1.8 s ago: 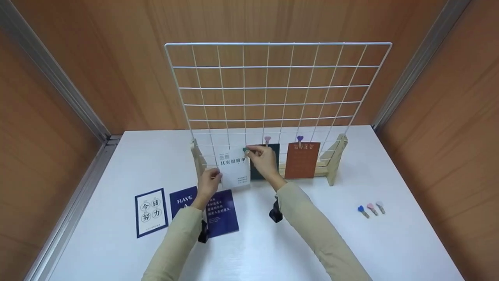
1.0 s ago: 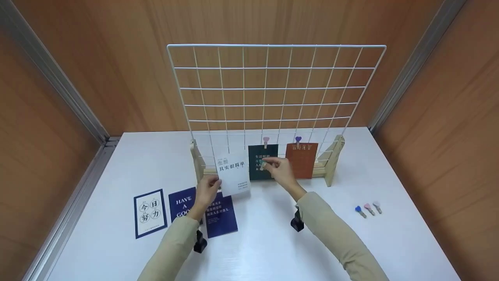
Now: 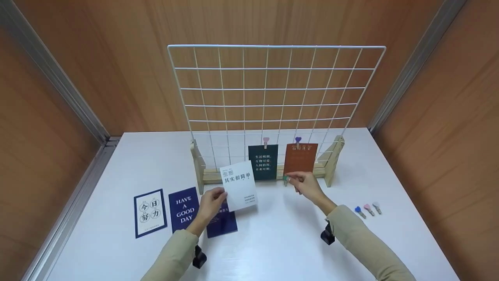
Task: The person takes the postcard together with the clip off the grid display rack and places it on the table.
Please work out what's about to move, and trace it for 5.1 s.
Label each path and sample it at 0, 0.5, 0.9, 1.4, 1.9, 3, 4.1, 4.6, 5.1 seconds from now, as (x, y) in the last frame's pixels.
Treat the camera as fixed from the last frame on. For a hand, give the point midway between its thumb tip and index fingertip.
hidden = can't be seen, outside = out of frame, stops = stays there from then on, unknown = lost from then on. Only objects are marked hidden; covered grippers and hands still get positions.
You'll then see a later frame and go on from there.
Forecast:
white postcard with Chinese text: (239, 186) (245, 195) (248, 200) (250, 205) (251, 209) (250, 213) stops
teal heart clip: (286, 180) (300, 186) (311, 189) (322, 194) (334, 200) (353, 214) stops
left hand: (223, 192) (229, 200) (232, 206) (234, 210) (236, 215) (235, 218) (231, 218) (226, 200) (231, 187)
right hand: (283, 178) (298, 184) (308, 187) (319, 192) (331, 198) (350, 211) (351, 212) (344, 194) (325, 175)

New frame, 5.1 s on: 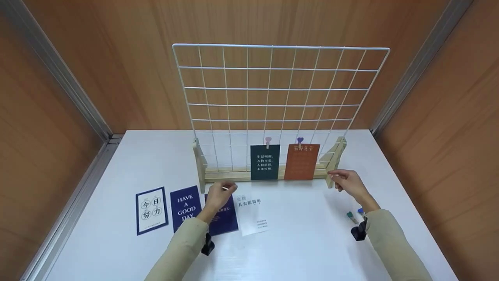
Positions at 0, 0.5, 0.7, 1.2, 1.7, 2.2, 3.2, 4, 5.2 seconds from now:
left hand: (232, 186) (235, 182) (237, 181) (240, 179) (241, 177) (244, 175) (248, 170) stops
right hand: (326, 176) (311, 169) (308, 167) (299, 164) (293, 162) (286, 161) (273, 151) (268, 142) (264, 137)

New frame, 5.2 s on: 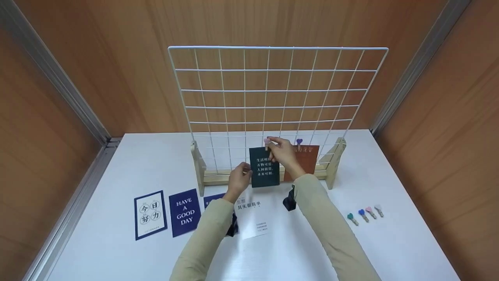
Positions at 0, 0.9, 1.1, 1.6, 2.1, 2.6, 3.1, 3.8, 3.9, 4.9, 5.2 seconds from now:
dark green postcard: (264, 167) (264, 167) (264, 167) (265, 167) (265, 168) (267, 171) (269, 182) (277, 194) (278, 194) (282, 208) (283, 209)
pink heart clip: (267, 144) (266, 144) (266, 144) (267, 144) (268, 141) (270, 144) (281, 153) (304, 167) (307, 169) (332, 193) (337, 202)
left hand: (248, 170) (246, 169) (246, 170) (247, 169) (248, 170) (249, 175) (251, 186) (260, 197) (260, 199) (265, 210) (266, 211)
right hand: (263, 139) (261, 141) (261, 141) (262, 140) (264, 137) (266, 141) (276, 150) (300, 164) (302, 166) (328, 190) (332, 199)

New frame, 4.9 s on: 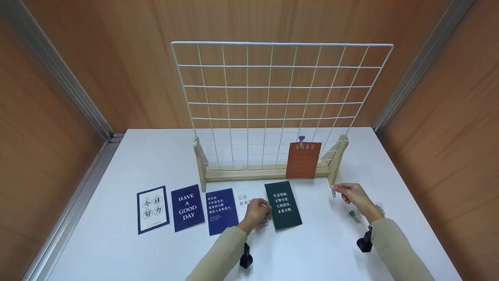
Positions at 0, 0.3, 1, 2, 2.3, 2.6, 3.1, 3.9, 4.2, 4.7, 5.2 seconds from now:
pink heart clip: (334, 191) (339, 200) (344, 215) (347, 217) stops
left hand: (267, 207) (267, 209) (267, 209) (265, 209) (263, 207) (262, 201) (261, 191) (270, 179) (272, 176) (274, 175) (277, 173)
right hand: (329, 188) (334, 197) (340, 211) (343, 212) (349, 206) (350, 199) (342, 187) (331, 163) (328, 159) (321, 152) (313, 146)

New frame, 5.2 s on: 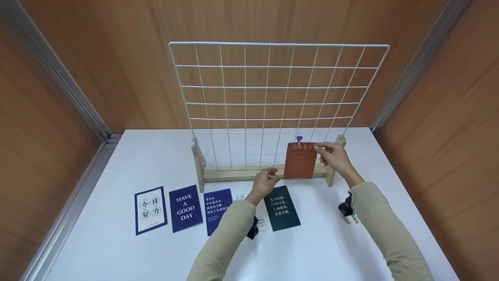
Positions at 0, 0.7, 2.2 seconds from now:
left hand: (275, 173) (277, 168) (282, 159)
right hand: (311, 147) (303, 138) (295, 135)

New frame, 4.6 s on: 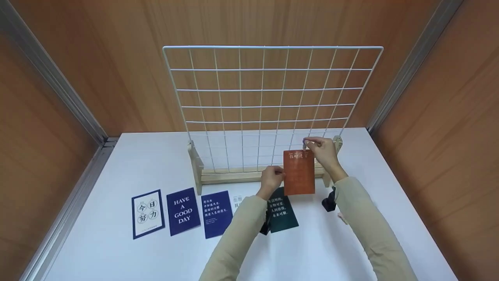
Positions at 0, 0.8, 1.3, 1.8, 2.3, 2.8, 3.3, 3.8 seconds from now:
orange postcard: (299, 173) (303, 183) (307, 193) (310, 201) (309, 207) stops
purple heart clip: (305, 144) (322, 153) (328, 167) (331, 179) (332, 190) (332, 198) stops
left hand: (281, 174) (286, 185) (289, 193) (291, 201) (291, 207) stops
right hand: (301, 140) (319, 151) (326, 163) (327, 176) (328, 187) (327, 193) stops

